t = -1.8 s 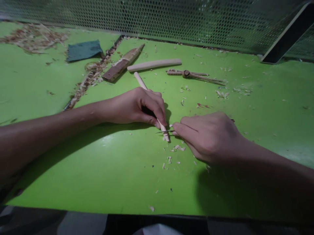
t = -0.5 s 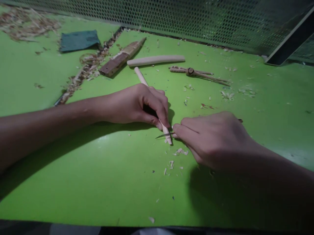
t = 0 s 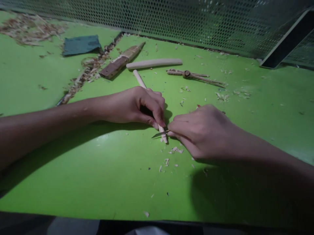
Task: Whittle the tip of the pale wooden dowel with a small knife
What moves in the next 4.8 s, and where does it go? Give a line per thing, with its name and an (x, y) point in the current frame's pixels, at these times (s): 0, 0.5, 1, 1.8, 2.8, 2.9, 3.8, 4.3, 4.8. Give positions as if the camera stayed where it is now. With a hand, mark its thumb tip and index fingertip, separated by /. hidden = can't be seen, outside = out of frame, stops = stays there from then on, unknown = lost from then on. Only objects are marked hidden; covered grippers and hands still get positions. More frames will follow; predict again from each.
pale wooden dowel with whittled tip: (151, 106) (152, 107) (151, 106) (150, 106) (151, 106) (151, 106) (146, 106) (144, 107) (135, 99)
small thin carving knife: (168, 131) (173, 125) (170, 131) (169, 132) (171, 132) (171, 131) (182, 119) (196, 107) (202, 83)
left hand: (164, 128)/(163, 130) (162, 128)/(163, 130) (162, 129)/(165, 131) (165, 129)/(163, 131) (163, 130)/(164, 130) (163, 130)/(165, 130) (165, 139)/(160, 132) (162, 145)/(168, 144) (164, 119)/(169, 122)
right hand: (173, 129)/(177, 137) (175, 125)/(174, 131) (172, 130)/(175, 135) (177, 128)/(174, 136) (174, 130)/(177, 136) (175, 128)/(177, 135) (183, 118)/(178, 125) (194, 110)/(186, 111) (195, 61)/(192, 84)

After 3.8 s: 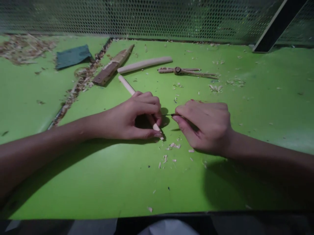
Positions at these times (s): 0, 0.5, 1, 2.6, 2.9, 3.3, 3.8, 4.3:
pale wooden dowel with whittled tip: (141, 107) (139, 108) (130, 102) (134, 100) stops
small thin carving knife: (176, 116) (187, 102) (189, 78) hidden (241, 61) (234, 68) (234, 66) (249, 66)
left hand: (161, 137)/(157, 131) (159, 143)/(165, 141) (157, 118)/(164, 120) unknown
right hand: (176, 115)/(173, 122) (185, 105)/(179, 107) (178, 57)/(180, 79) unknown

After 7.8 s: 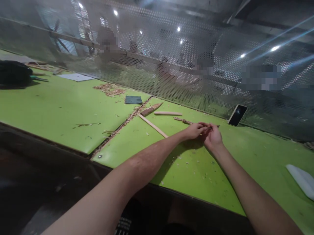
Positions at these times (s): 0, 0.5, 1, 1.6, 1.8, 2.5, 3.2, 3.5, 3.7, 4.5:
left hand: (207, 128)/(210, 130) (203, 126)/(208, 129) (203, 126)/(209, 129) (205, 118)/(208, 125) (206, 119)/(209, 125) (204, 125)/(205, 128) (203, 125)/(201, 129) (203, 125)/(200, 127) (203, 126)/(198, 126) (203, 127)/(200, 128)
right hand: (207, 121)/(203, 122) (207, 122)/(202, 122) (208, 121)/(203, 122) (209, 120)/(203, 121) (209, 119)/(204, 121) (204, 120)/(201, 121) (202, 122)/(203, 123) (201, 121)/(203, 123) (202, 120)/(204, 123) (198, 121)/(195, 125)

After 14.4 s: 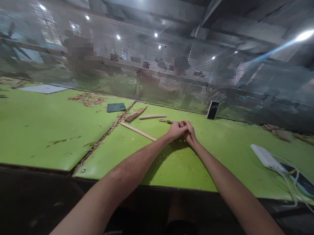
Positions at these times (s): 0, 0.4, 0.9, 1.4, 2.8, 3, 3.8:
left hand: (190, 127)/(187, 127) (189, 126)/(187, 129) (189, 127)/(187, 128) (189, 127)/(187, 128) (188, 125)/(185, 127) (188, 126)/(186, 126) (184, 128)/(186, 127)

